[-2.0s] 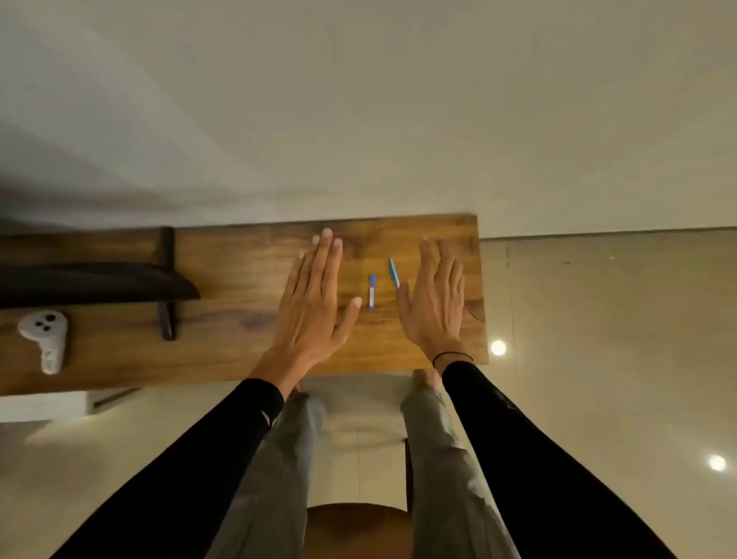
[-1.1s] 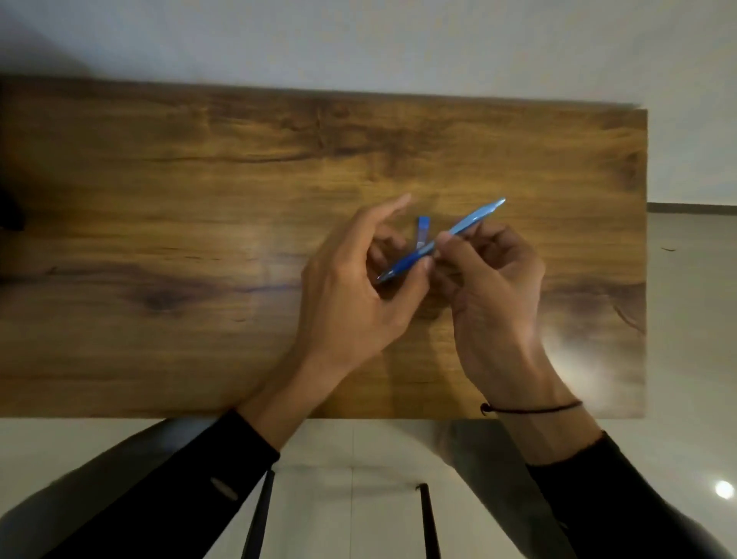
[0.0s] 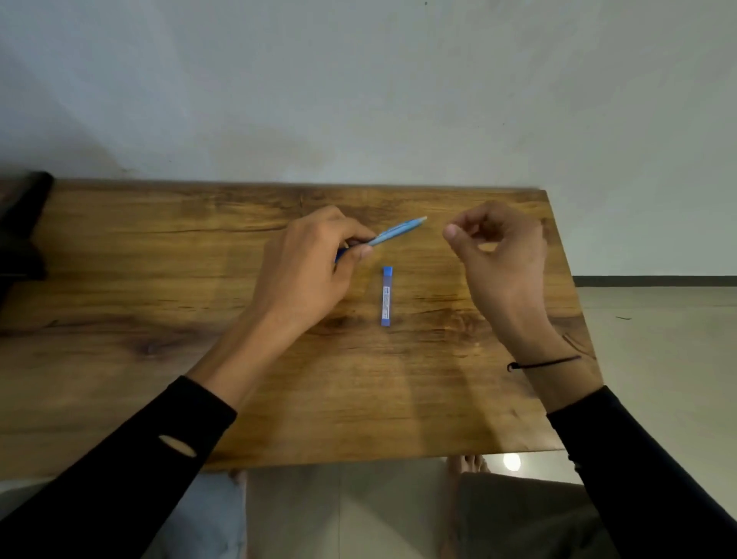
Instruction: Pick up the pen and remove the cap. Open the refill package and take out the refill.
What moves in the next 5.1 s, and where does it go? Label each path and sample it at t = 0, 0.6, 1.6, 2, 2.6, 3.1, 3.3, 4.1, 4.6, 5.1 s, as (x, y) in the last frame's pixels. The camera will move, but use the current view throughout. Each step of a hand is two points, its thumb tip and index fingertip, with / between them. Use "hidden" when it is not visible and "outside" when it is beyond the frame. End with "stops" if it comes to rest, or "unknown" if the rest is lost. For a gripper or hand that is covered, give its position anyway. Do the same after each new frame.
blue mechanical pencil: (378, 240) (379, 240) (369, 248) (361, 255) (375, 244) stops
translucent lead refill case: (386, 300) (386, 300) (386, 300) (386, 300) (397, 290) (393, 281) (396, 285) (410, 242) (381, 263) (412, 234)
tiny white eraser: (424, 218) (422, 218) (442, 261) (450, 278) stops
left hand: (365, 243)/(374, 233) (369, 246)/(376, 235) (366, 247)/(369, 235) (351, 248)/(351, 243) (376, 245)/(371, 248) (383, 252)/(381, 257) (374, 232)/(374, 237) (304, 187)/(388, 212) (292, 214)/(410, 219) (296, 209)/(419, 217)
right hand: (450, 227)/(453, 228) (435, 265)/(444, 239) (445, 274)/(462, 287) (462, 228)/(478, 254) (397, 296)/(416, 300) (391, 290)/(409, 290) (395, 297)/(414, 294) (416, 253)/(425, 244) (426, 237)/(406, 250) (461, 209)/(435, 218)

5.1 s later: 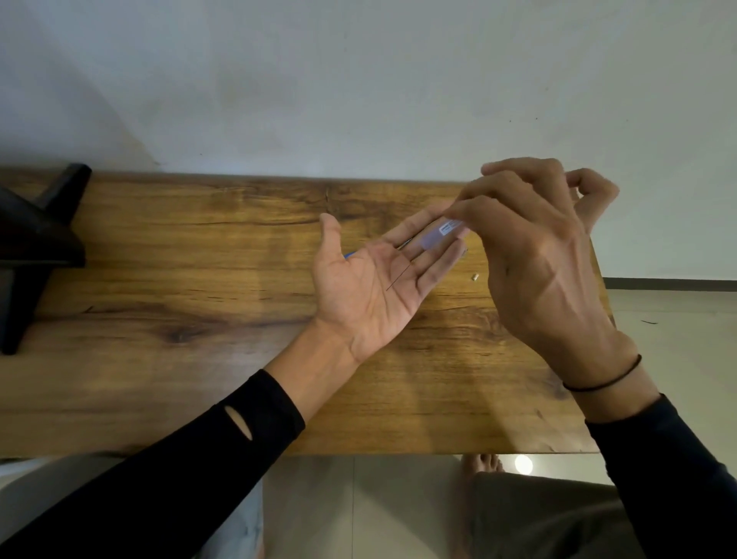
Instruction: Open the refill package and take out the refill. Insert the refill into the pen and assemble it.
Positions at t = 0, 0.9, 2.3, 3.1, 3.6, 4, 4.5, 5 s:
blue mechanical pencil: (349, 255) (349, 255) hidden (381, 246) (431, 224) (466, 241) stops
translucent lead refill case: (441, 232) (424, 312) stops
thin pencil lead: (401, 273) (368, 262) hidden (479, 210) (550, 159) (563, 138) (530, 164) (521, 170)
left hand: (325, 205)/(445, 215) (291, 183)/(406, 185) (358, 194)/(465, 233) (388, 252)/(386, 234) (427, 222)/(433, 222) (459, 245)/(466, 244) (457, 245)/(462, 244) (458, 248)/(459, 248)
right hand: (491, 207)/(464, 216) (439, 318)/(429, 307) (429, 265)/(422, 267) (488, 204)/(493, 205) (525, 170)/(528, 175) (546, 152)/(547, 156) (528, 166)/(533, 167) (516, 176)/(518, 176)

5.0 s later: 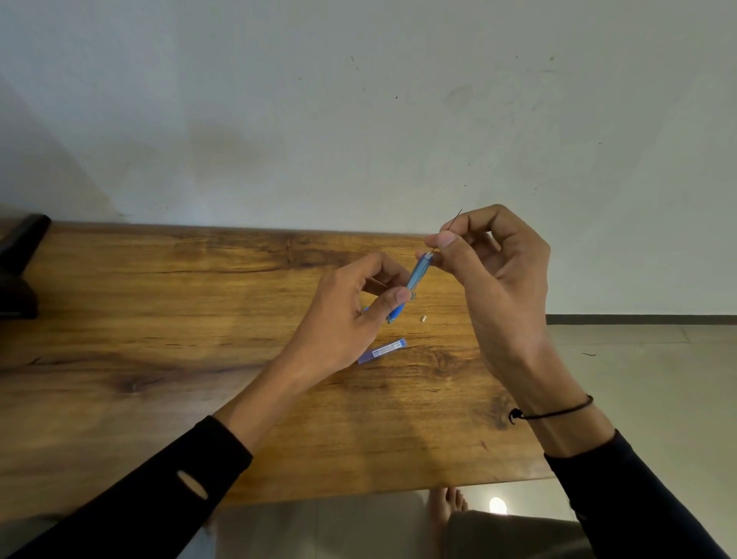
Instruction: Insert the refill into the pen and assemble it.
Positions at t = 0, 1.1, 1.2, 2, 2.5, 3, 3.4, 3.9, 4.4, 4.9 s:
blue mechanical pencil: (410, 286) (405, 276) (405, 276) (405, 280) (404, 282) (405, 280) (400, 284) (398, 273) (392, 270) (403, 275)
small translucent pencil cap: (413, 295) (413, 295) (413, 295) (413, 295) (413, 295) (413, 295) (413, 295) (413, 295) (419, 273) (427, 241)
tiny white eraser: (424, 317) (424, 317) (424, 311) (432, 236) hidden hidden hidden (418, 244) (411, 240) hidden
left hand: (405, 291)/(406, 291) (399, 283)/(402, 279) (397, 282)/(401, 277) (401, 281)/(403, 283) (398, 287)/(400, 287) (394, 287)/(398, 286) (391, 290)/(394, 289) (389, 280)/(387, 280) (383, 277)/(382, 274) (392, 286)/(395, 283)
right hand: (445, 233)/(446, 233) (429, 311)/(437, 309) (427, 310)/(436, 309) (440, 234)/(442, 225) (433, 248)/(431, 243) (439, 251)/(432, 247) (426, 258)/(425, 252) (429, 267)/(430, 247) (418, 279)/(420, 280) (425, 246)/(430, 235)

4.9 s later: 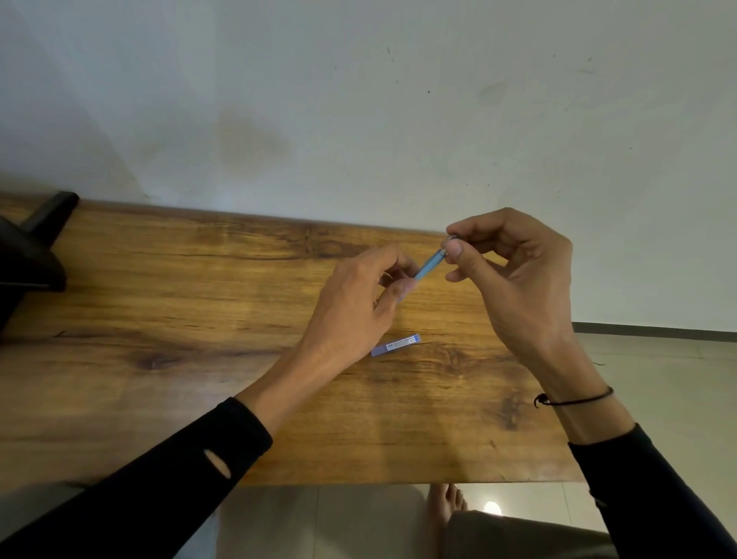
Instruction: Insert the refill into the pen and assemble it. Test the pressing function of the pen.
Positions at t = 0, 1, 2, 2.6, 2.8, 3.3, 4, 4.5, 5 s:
blue mechanical pencil: (423, 272) (443, 259) hidden hidden hidden hidden hidden outside outside
small translucent pencil cap: (451, 239) (470, 209) hidden hidden hidden hidden hidden hidden hidden
left hand: (412, 282)/(415, 279) (431, 262)/(437, 259) (342, 53)/(362, 71) outside/(446, 27) outside/(455, 31) (443, 5)/(445, 56) (446, 5)/(461, 48) (442, 14)/(453, 53) (448, 36)/(460, 66)
right hand: (449, 243)/(455, 233) (458, 218)/(455, 222) unknown

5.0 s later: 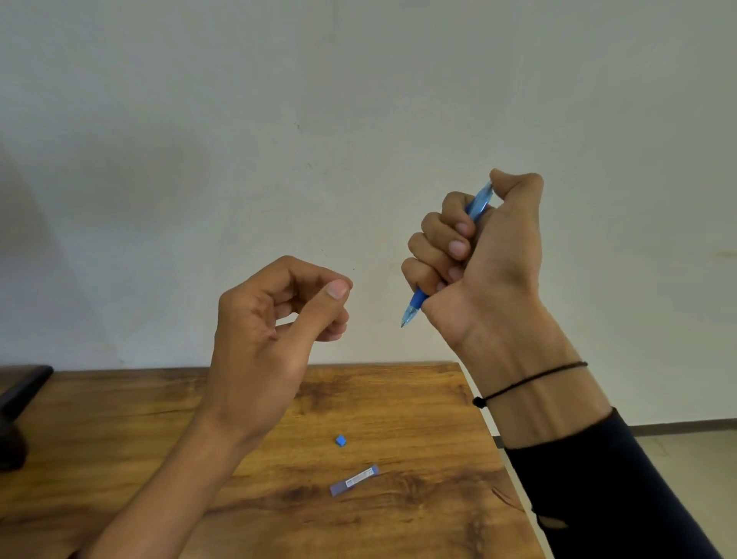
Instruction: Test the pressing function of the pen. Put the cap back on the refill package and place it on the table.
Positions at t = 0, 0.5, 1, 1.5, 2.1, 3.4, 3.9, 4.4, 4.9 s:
blue mechanical pencil: (449, 254) (450, 249) (452, 245) (445, 246) (361, 327) (397, 467) stops
translucent lead refill case: (354, 479) (354, 479) (354, 479) (354, 479) (354, 479) (346, 408) (321, 402) (327, 392) (329, 398)
blue refill case cap: (340, 440) (340, 440) (340, 440) (340, 440) (340, 440) (340, 440) (347, 436) (337, 384) (337, 392)
small translucent pencil cap: (489, 188) (496, 178) (500, 172) (492, 172) (380, 266) hidden hidden hidden hidden
left hand: (335, 284)/(347, 289) (335, 286)/(346, 288) (336, 286)/(347, 290) (339, 292)/(350, 298) (360, 365)/(357, 378) (352, 396)/(349, 393) (332, 383)/(335, 386) (334, 393)/(338, 389) (340, 398)/(339, 397)
right hand: (487, 174)/(476, 233) (489, 171)/(482, 229) (494, 162)/(486, 222) (488, 162)/(475, 221) (361, 303)/(368, 300) (351, 426)/(356, 427) (354, 435)/(352, 430) (339, 386)/(344, 381) (345, 394)/(345, 391)

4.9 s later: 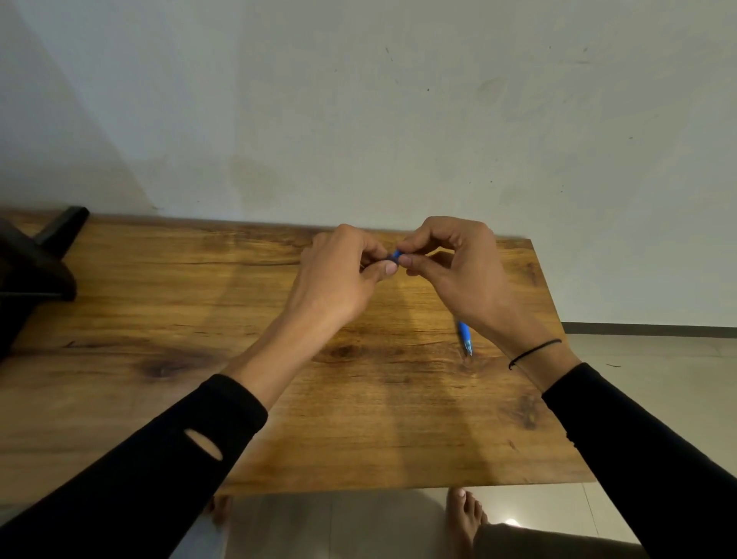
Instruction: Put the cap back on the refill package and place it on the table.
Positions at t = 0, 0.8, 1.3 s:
translucent lead refill case: (386, 262) (412, 309) (411, 293)
blue refill case cap: (396, 255) (411, 286) (408, 277)
left hand: (397, 263)/(395, 262) (391, 277)/(386, 273) (364, 305)/(361, 286)
right hand: (403, 259)/(404, 256) (405, 338)/(405, 274) (392, 298)/(420, 249)

